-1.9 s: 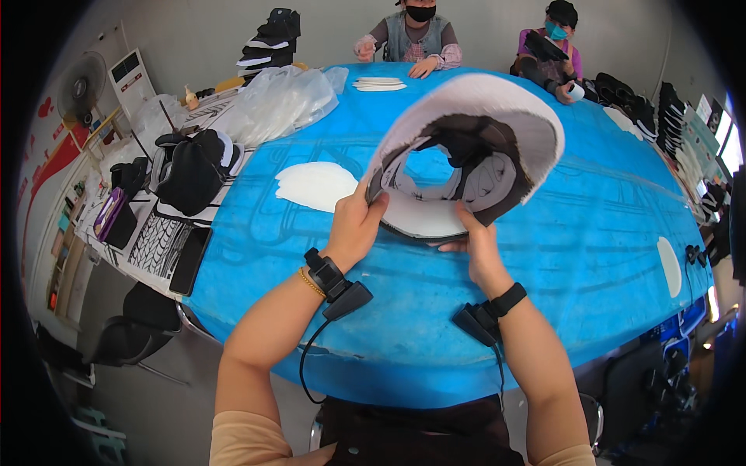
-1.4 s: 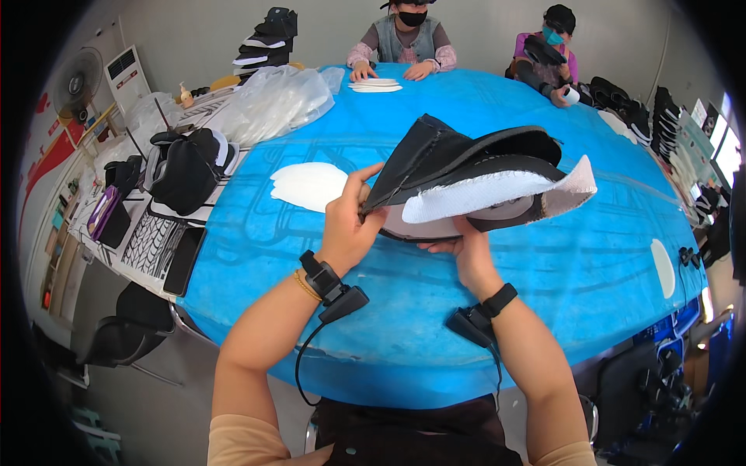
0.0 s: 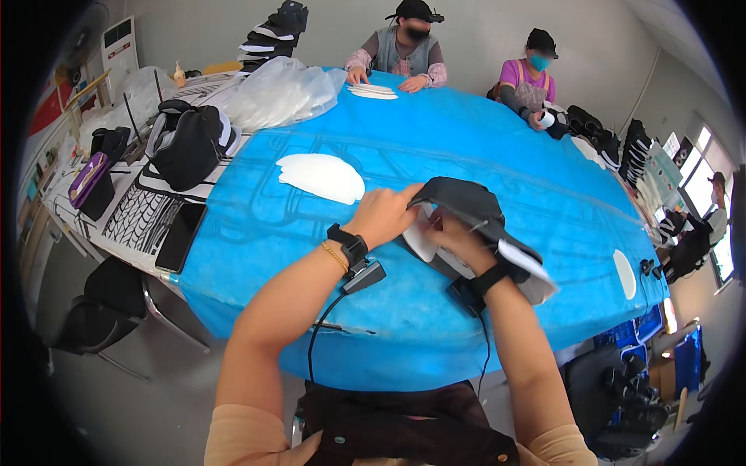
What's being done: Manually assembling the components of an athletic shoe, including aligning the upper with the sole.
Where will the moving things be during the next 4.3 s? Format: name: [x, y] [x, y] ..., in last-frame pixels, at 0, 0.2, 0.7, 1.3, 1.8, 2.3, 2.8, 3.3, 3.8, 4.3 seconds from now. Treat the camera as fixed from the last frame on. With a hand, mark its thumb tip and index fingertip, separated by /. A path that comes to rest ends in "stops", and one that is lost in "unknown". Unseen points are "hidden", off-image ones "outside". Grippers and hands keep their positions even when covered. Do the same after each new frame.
black shoe upper with white lining: [480, 224] [482, 235] [475, 231] [469, 236] [470, 234] [479, 237] [474, 238] [459, 227] [478, 234] [450, 188]
left hand: [408, 208]/[415, 184] [413, 207]/[417, 187] [406, 215]/[417, 190] [400, 221]/[403, 209] [397, 225]/[402, 203] [403, 221]/[406, 202] [409, 211]/[404, 209] [403, 214]/[408, 216] [416, 203]/[405, 188] [389, 179]/[375, 201]
right hand: [414, 223]/[420, 223] [414, 212]/[423, 222] [414, 216]/[412, 212] [417, 221]/[416, 212] [422, 245]/[424, 230] [418, 248]/[425, 222] [411, 276]/[417, 238] [404, 262]/[404, 234] [408, 251]/[403, 235] [404, 290]/[401, 278]

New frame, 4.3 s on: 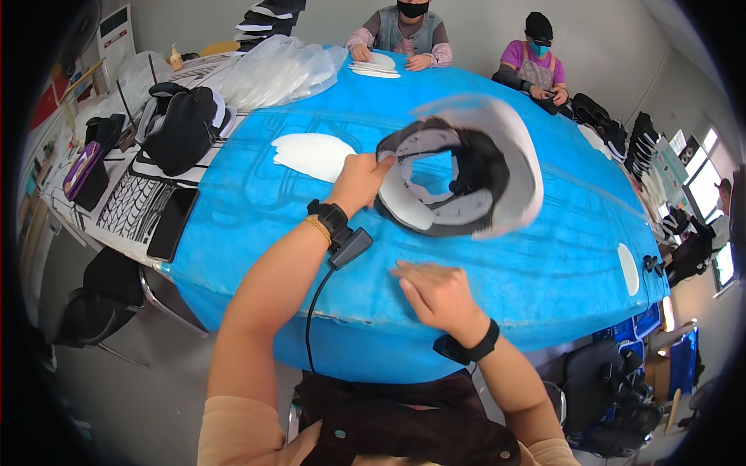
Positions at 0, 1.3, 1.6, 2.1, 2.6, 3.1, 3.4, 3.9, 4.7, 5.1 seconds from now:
black shoe upper with white lining: [459, 170] [488, 214] [490, 228] [486, 239] [473, 194] [415, 201] [395, 205] [451, 191] [420, 181] [444, 183]
left hand: [395, 158]/[379, 181] [413, 220]/[410, 206] [396, 236]/[407, 194] [393, 241]/[407, 194] [434, 236]/[429, 240] [439, 263]/[429, 272] [442, 267]/[418, 286] [439, 286]/[428, 282] [455, 262]/[445, 265] [457, 267]/[451, 270]
right hand: [407, 278]/[405, 264] [470, 250]/[481, 242] [475, 254]/[484, 236] [475, 262]/[487, 243] [506, 255]/[525, 226] [465, 274]/[478, 212] [439, 270]/[463, 209] [467, 269]/[491, 217] [442, 235]/[454, 204] [473, 260]/[482, 220]

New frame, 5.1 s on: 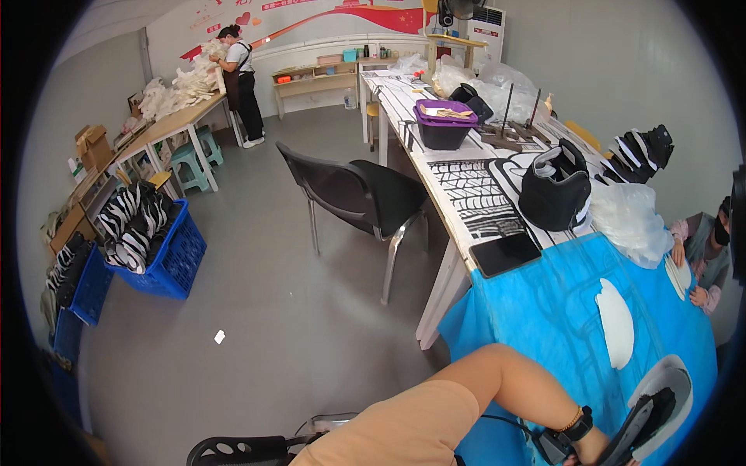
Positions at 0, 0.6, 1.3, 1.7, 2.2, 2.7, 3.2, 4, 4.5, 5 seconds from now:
black shoe upper with white lining: [647, 417] [632, 436] [615, 421] [622, 427] [618, 424] [637, 422] [623, 413] [620, 412] [624, 413] [627, 419]
left hand: outside outside/[576, 465] [566, 451]/[594, 443] [579, 451]/[594, 445] [582, 440]/[575, 441] [585, 445]/[580, 444] [583, 456]/[578, 454] [588, 454]/[577, 452] [588, 457]/[580, 456] [589, 465]/[584, 457]
right hand: outside/[633, 459] outside [589, 437]/[638, 418] [572, 458]/[622, 445] outside [586, 455]/[626, 449] [615, 431]/[644, 423] [610, 436]/[644, 415] [616, 446]/[644, 420] [633, 453]/[636, 436]

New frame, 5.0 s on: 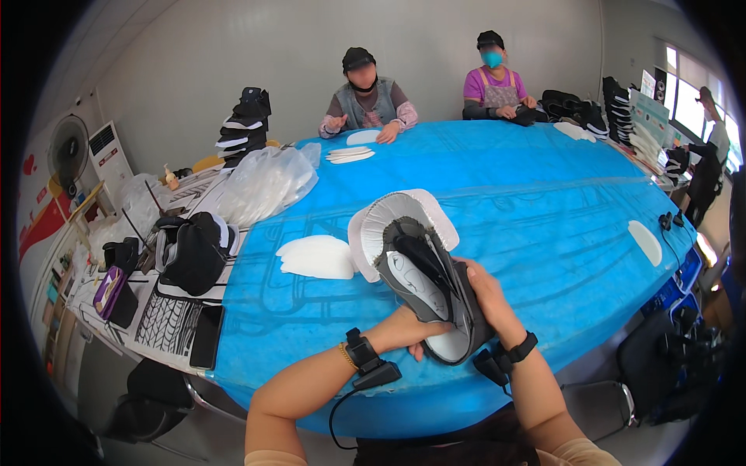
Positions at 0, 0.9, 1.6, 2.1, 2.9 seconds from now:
left hand: [452, 324]/[444, 323] [447, 326]/[439, 326] [447, 323]/[436, 323] [447, 325]/[441, 321] [423, 327]/[425, 323]
right hand: [469, 267]/[453, 258] [472, 268]/[471, 264] [486, 262]/[490, 263] [482, 271]/[472, 267] [482, 266]/[465, 260]

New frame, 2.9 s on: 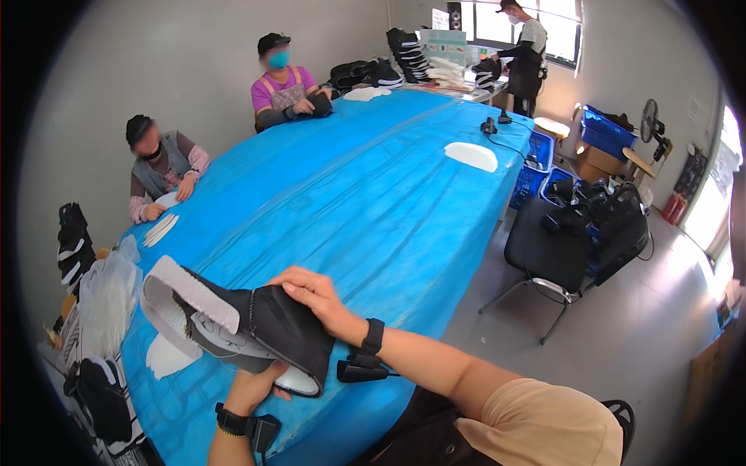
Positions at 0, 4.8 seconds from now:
black shoe upper with white lining: [242, 326] [267, 272]
left hand: [283, 362]/[285, 357] [266, 316]/[267, 313]

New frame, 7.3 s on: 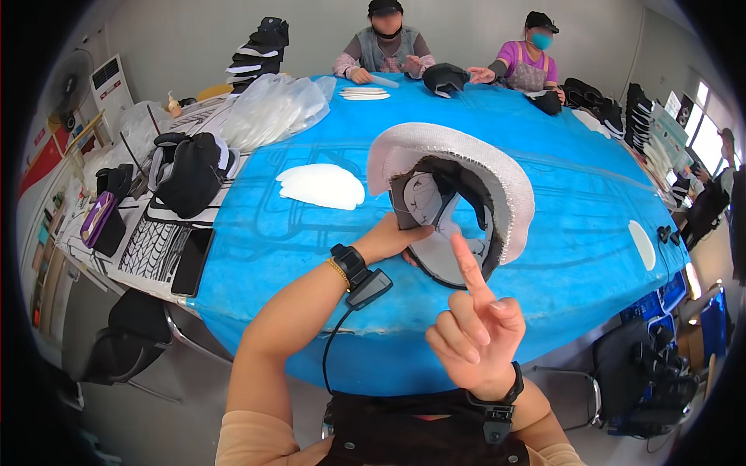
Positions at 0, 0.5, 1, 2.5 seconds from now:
black shoe upper with white lining: [452, 204] [418, 201] [427, 202] [439, 207]
left hand: [433, 224]/[431, 229] [423, 225]/[420, 218] [427, 226]/[425, 226] [428, 227]/[424, 224]
right hand: [499, 296]/[456, 235] [471, 283]/[452, 295] [479, 284]/[463, 240] [434, 308]/[422, 306]

